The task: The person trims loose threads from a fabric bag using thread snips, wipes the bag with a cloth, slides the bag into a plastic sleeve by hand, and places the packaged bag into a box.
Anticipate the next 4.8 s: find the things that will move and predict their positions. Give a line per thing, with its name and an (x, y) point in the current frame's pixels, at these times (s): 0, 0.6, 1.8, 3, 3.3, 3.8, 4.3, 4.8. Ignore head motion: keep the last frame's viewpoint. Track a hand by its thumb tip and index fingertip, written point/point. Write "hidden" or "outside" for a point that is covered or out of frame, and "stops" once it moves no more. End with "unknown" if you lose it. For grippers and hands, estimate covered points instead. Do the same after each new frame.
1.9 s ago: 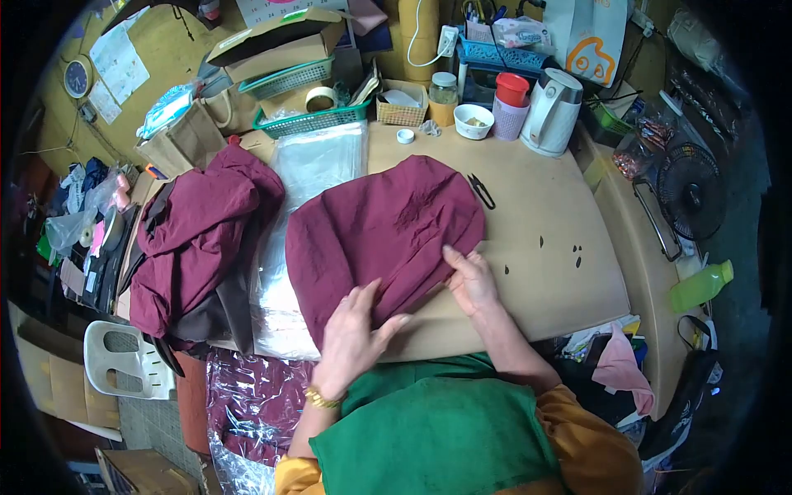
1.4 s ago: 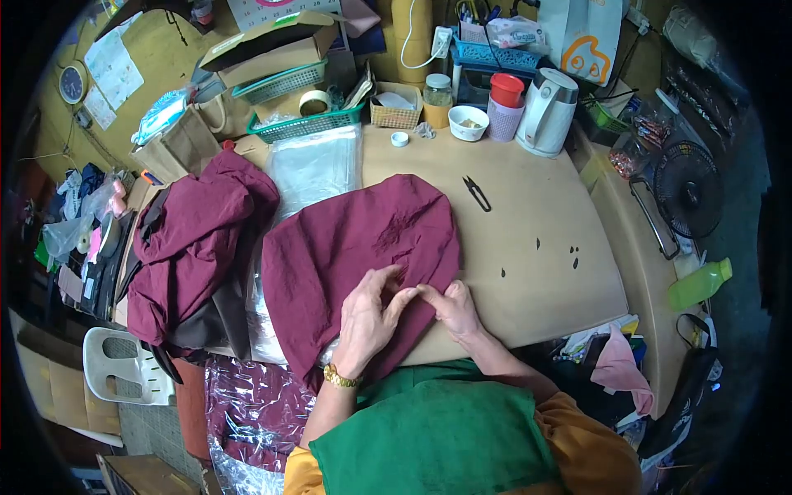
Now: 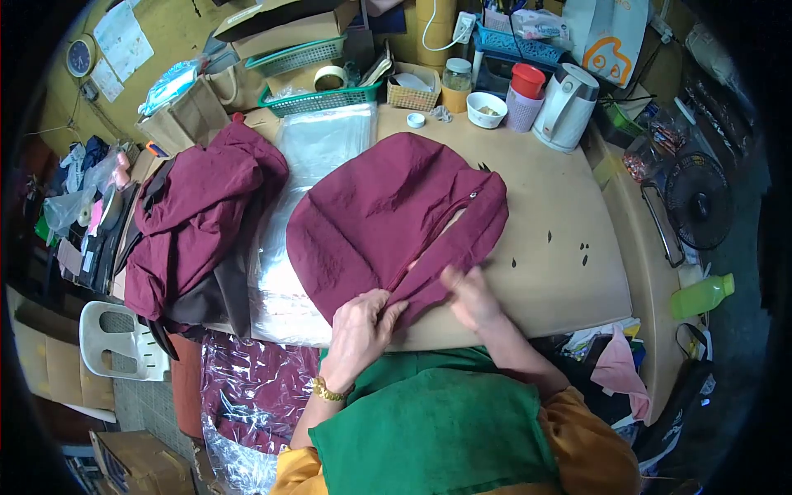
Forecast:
maroon fabric shoulder bag: (384, 220) (387, 212) (384, 225) (386, 233) (365, 74) (393, 251) stops
left hand: (406, 305)/(384, 311) (380, 276)/(378, 279) (393, 340)/(391, 331) (265, 219)/(273, 227) (176, 218)/(190, 171) (328, 305)/(306, 280) (296, 273)/(300, 284) (329, 274)/(330, 274)
right hand: (441, 268)/(435, 245) (416, 327)/(407, 324) (503, 344)/(506, 351) (455, 141)/(450, 145) (587, 79)/(571, 63) (493, 268)/(498, 250) (499, 225)/(498, 232) (388, 272)/(398, 220)

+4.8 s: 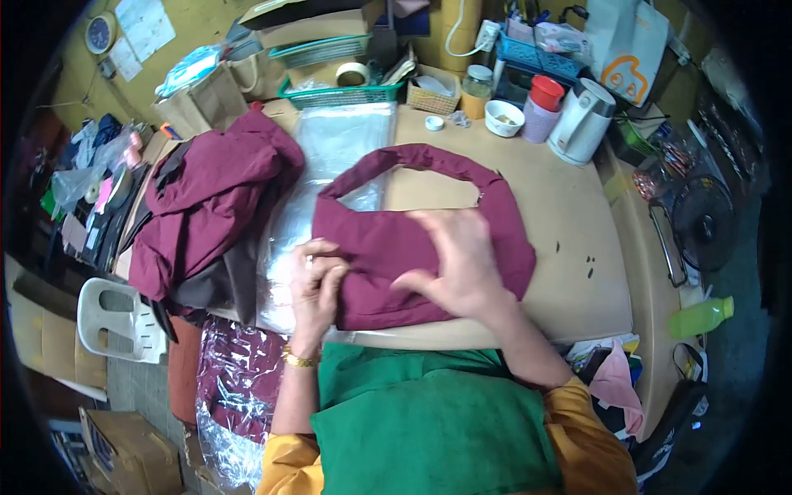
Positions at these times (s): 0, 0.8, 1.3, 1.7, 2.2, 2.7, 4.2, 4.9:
maroon fabric shoulder bag: (408, 254) (430, 245) (414, 258) (397, 257) (409, 248) (409, 251) (419, 271) (419, 288)
left hand: (342, 267)/(344, 267) (351, 297)/(315, 278) (345, 289)/(327, 276) (298, 273)/(277, 252) (319, 314)/(258, 277) (320, 298)/(319, 285) (366, 310)/(345, 268) (320, 233)/(320, 237)
right hand: (404, 269)/(417, 218) (338, 274)/(355, 269) (481, 287)/(490, 262) (532, 238)/(539, 229) (506, 288)/(542, 247) (514, 270)/(519, 264) (470, 313)/(474, 272) (479, 217)/(481, 201)

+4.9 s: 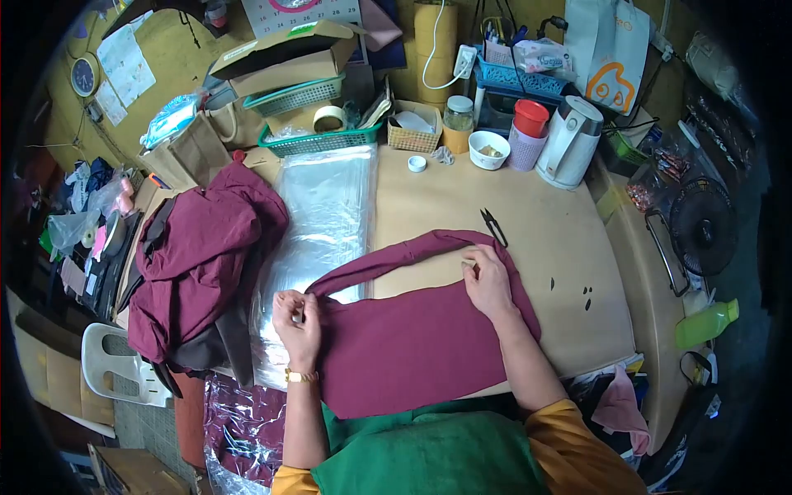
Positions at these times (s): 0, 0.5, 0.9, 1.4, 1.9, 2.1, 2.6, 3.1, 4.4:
black thread snips: (494, 228) (491, 222) (436, 204) stops
left hand: (307, 297)/(306, 301) (419, 363)/(411, 320) (422, 372)/(415, 327) (333, 248)/(362, 258) (295, 262)/(327, 261) (379, 246)/(422, 266) (356, 239)/(401, 251) (355, 273)/(366, 231) (404, 264)/(410, 279)
right hand: (468, 265)/(469, 247) (505, 224)/(511, 216) (452, 204)/(454, 201) (455, 242)/(433, 244) (510, 240)/(484, 225) (494, 238)/(466, 231) (484, 236)/(466, 232) (458, 240)/(430, 245) (394, 238)/(415, 246)

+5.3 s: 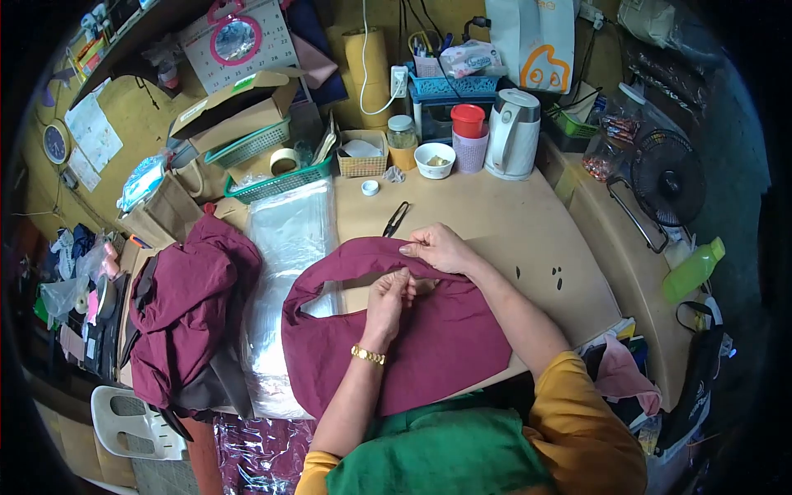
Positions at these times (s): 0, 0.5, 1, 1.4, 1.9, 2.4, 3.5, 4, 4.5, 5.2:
maroon fabric shoulder bag: (411, 344) (414, 349) (408, 358) (410, 357) (418, 363) (409, 356) (422, 356) (421, 351) (424, 348) (408, 339)
left hand: (401, 265)/(411, 286) (384, 259)/(405, 277) (409, 271)/(430, 301) (431, 280)/(444, 307) (438, 280)/(445, 309) (397, 298)/(406, 287) (342, 368)/(337, 359) (356, 297)/(362, 291) (341, 302)/(338, 292) (403, 323)/(390, 290)
right hand: (401, 249)/(410, 253) (411, 254)/(424, 258) (400, 261)/(411, 265) (424, 270)/(429, 275) (424, 265)/(427, 276) (434, 267)/(435, 233) (391, 241)/(364, 251) (393, 231)/(364, 240) (405, 223)/(378, 230) (402, 301)/(399, 272)

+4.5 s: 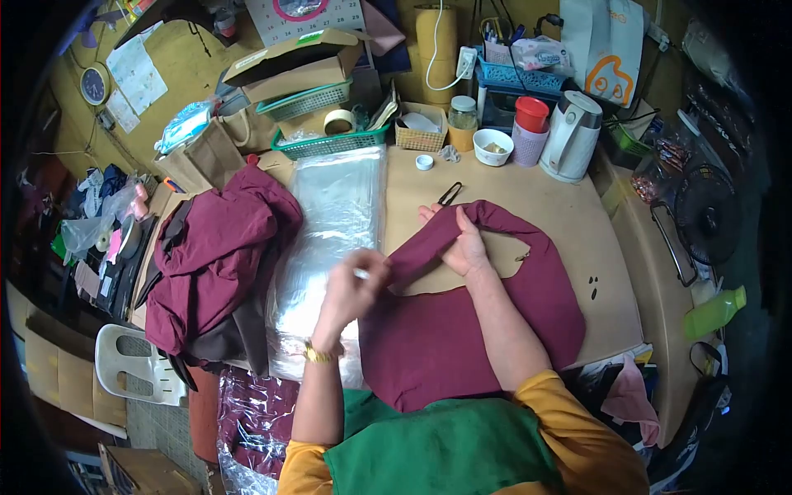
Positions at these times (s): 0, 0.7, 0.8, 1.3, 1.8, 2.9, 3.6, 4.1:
maroon fabric shoulder bag: (458, 332) (446, 320) (441, 319) (431, 315) (432, 304) (423, 306) (415, 309) (416, 328)
small white wiping cloth: (449, 155) (449, 155) (449, 155) (449, 155) (449, 155) (445, 153) (414, 158) (419, 280)
left hand: (386, 271)/(384, 260) (444, 302)/(438, 267) (426, 304)/(415, 273) (349, 381)/(355, 366) (353, 366)/(354, 364) (433, 336)/(421, 298) (432, 335)/(418, 299) (441, 341)/(426, 305)
right hand: (459, 203)/(430, 205) (447, 280)/(447, 251) (455, 296)/(459, 264) (542, 332)/(545, 321) (538, 327)/(538, 326) (453, 158)/(446, 155) (419, 152)/(419, 152) (428, 280)/(426, 281)

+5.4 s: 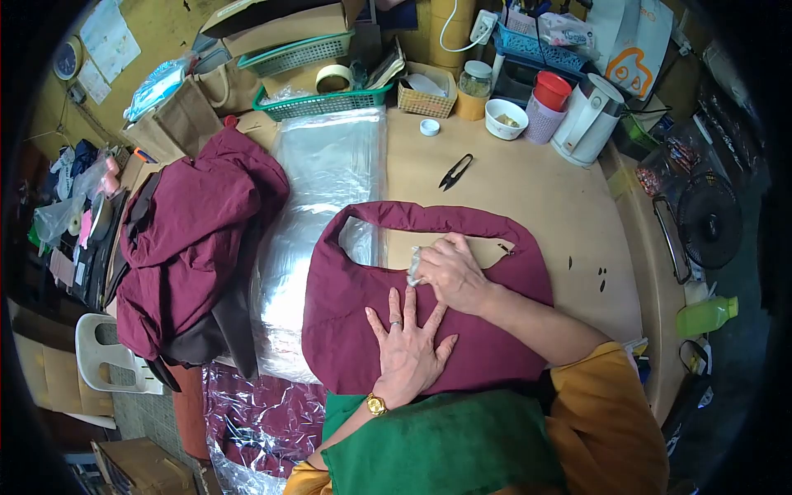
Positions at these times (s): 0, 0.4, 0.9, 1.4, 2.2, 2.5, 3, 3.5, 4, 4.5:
maroon fabric shoulder bag: (423, 319) (424, 321) (427, 323) (424, 322) (427, 324) (428, 324) (434, 329) stops
small white wiping cloth: (415, 267) (410, 272) (414, 276) (430, 279) (415, 275) (444, 278) (454, 283) (425, 287) (440, 287) (440, 287)
right hand: (424, 276)/(422, 276) (421, 276)/(416, 276) (427, 281)/(424, 279) (438, 280)/(435, 279) (422, 280)/(419, 278) (449, 283)/(444, 280) (460, 282)/(454, 280) (429, 282)/(426, 282) (443, 287)/(440, 290) (446, 284)/(442, 288)

